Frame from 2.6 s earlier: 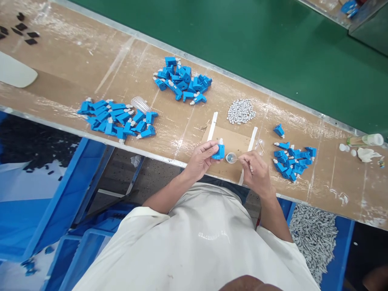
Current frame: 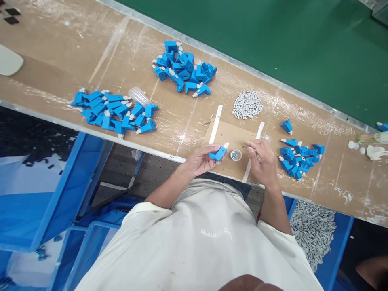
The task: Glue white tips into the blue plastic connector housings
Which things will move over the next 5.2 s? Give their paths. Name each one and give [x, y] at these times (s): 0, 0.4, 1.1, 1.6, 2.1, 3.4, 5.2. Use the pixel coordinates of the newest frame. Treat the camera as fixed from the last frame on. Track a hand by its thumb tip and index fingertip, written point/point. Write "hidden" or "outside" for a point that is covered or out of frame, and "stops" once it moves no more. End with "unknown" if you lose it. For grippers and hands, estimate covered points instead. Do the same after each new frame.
blue connector housing: [220, 154] [218, 154] [217, 152] [237, 159] [238, 160] [240, 165] hidden
blue connector housing: [383, 127] [383, 127] [383, 127] [383, 127] [383, 127] [383, 127] [312, 127]
small white tip: hidden hidden [259, 126] [252, 155] [246, 156] hidden hidden
left hand: [221, 149]/[222, 149] [220, 148]/[221, 146] [220, 146]/[220, 144] [238, 152]/[237, 153] [239, 155]/[237, 153] [245, 162]/[239, 160] [231, 164]/[231, 150]
right hand: [251, 148]/[244, 144] [257, 119]/[252, 121] [256, 128]/[256, 128] [254, 157]/[253, 152] [248, 159]/[248, 156] [246, 163]/[241, 152] [282, 130]/[279, 123]

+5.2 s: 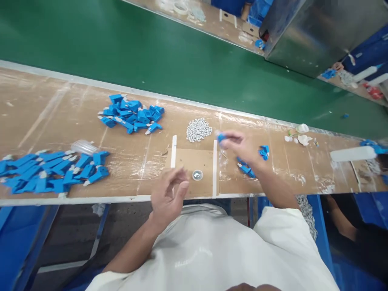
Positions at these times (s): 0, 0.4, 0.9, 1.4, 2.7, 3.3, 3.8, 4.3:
blue connector housing: [221, 138] [174, 186] [156, 179] [155, 178] [161, 176] [163, 181] [174, 184] [173, 186]
thin wooden glue stick: hidden hidden [197, 166] [198, 165] [201, 169] [204, 166] [205, 169] [200, 174]
left hand: [185, 182]/[184, 169] [180, 175]/[185, 170] [167, 167]/[173, 165] [166, 168]/[174, 165] [166, 168]/[171, 165] [173, 171]/[179, 168] [186, 173]/[195, 174] [188, 174]/[196, 178]
right hand: [222, 142]/[220, 136] [202, 178]/[201, 162] [190, 170]/[191, 167] [191, 173]/[193, 166] [200, 169]/[198, 172] [206, 163]/[207, 166] [213, 166]/[213, 165] [207, 173]/[205, 171]

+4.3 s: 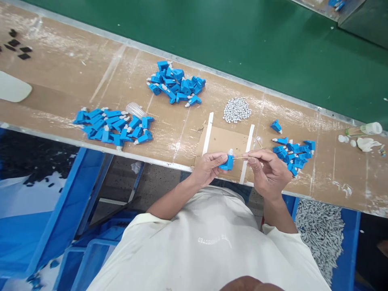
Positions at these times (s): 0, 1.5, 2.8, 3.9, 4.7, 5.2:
blue connector housing: [228, 162] [214, 160] [219, 154] [223, 156] [227, 160] [179, 99]
small white tip: hidden hidden [244, 138] [227, 150] hidden hidden
left hand: [229, 156]/[232, 161] [216, 151]/[221, 155] [220, 147]/[222, 149] [221, 149]/[222, 149] [228, 156]/[226, 157] [177, 92]/[173, 92]
right hand: [249, 159]/[247, 156] [248, 135]/[245, 131] [246, 136]/[244, 137] [226, 150]/[228, 152] [230, 155]/[232, 156] [245, 153]/[244, 154]

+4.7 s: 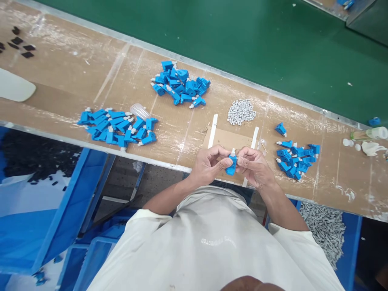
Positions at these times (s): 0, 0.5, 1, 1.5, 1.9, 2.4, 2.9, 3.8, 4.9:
blue connector housing: [232, 164] [183, 101] [183, 110] stops
blue connector housing: [281, 129] [281, 129] [281, 129] [268, 135] [225, 154] [221, 157] [214, 146] [215, 151] [229, 165]
thin wooden glue stick: hidden hidden hidden hidden hidden hidden [238, 154] [241, 156] [241, 161]
left hand: [235, 161]/[231, 161] [182, 94]/[178, 93] [207, 129]/[205, 128] [244, 154]/[242, 145] [233, 149]/[232, 155] [227, 150]/[226, 158] [217, 147]/[220, 142] [216, 148]/[219, 147] [230, 160]/[233, 165]
right hand: [236, 160]/[237, 160] [252, 159]/[249, 159] [290, 135]/[292, 135] [268, 145]/[265, 138] [231, 161]/[227, 152] [225, 158]/[222, 157] [236, 157]/[236, 153] [243, 156]/[240, 156] [249, 161]/[244, 160]

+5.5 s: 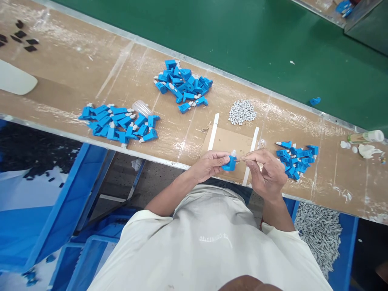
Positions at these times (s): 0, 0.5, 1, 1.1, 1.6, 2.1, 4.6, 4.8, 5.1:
blue connector housing: [230, 163] [226, 163] [216, 160] [215, 162] [217, 161] [215, 161] [218, 145] [220, 151] [237, 165]
blue connector housing: [315, 101] [315, 101] [315, 101] [315, 101] [319, 82] hidden hidden hidden hidden
thin wooden glue stick: [242, 160] [258, 155] [253, 138] hidden hidden hidden [280, 166] [280, 166] hidden
left hand: [231, 158]/[235, 164] [228, 158]/[232, 163] [218, 155]/[222, 159] [216, 156]/[220, 161] [217, 154]/[220, 160] [215, 157]/[217, 159] [217, 143]/[224, 143] [219, 145]/[224, 145] [237, 158]/[241, 157]
right hand: [247, 160]/[242, 160] [262, 155]/[258, 154] [256, 146]/[251, 140] [276, 125]/[275, 120] [300, 92]/[301, 93] [301, 133]/[301, 130] unknown

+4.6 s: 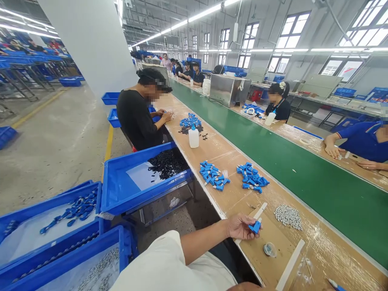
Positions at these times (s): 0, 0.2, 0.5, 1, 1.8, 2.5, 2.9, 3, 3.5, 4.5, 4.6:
blue connector housing: [255, 227] [256, 232] [269, 247] [276, 248] [276, 246] [277, 246] [276, 247] [276, 246] [273, 248] [278, 255] [278, 253]
small white tip: hidden hidden [287, 264] [284, 256] [294, 259] [286, 251] [283, 249] [282, 249] hidden hidden hidden
left hand: [256, 224]/[259, 230] [257, 226]/[260, 230] [271, 239]/[273, 247] [280, 243]/[279, 252] [280, 239]/[278, 253] [282, 240]/[280, 250] [282, 241]/[278, 249] [281, 241]/[278, 249] [277, 248]/[273, 249] [288, 251]/[280, 259] [288, 250]/[281, 259]

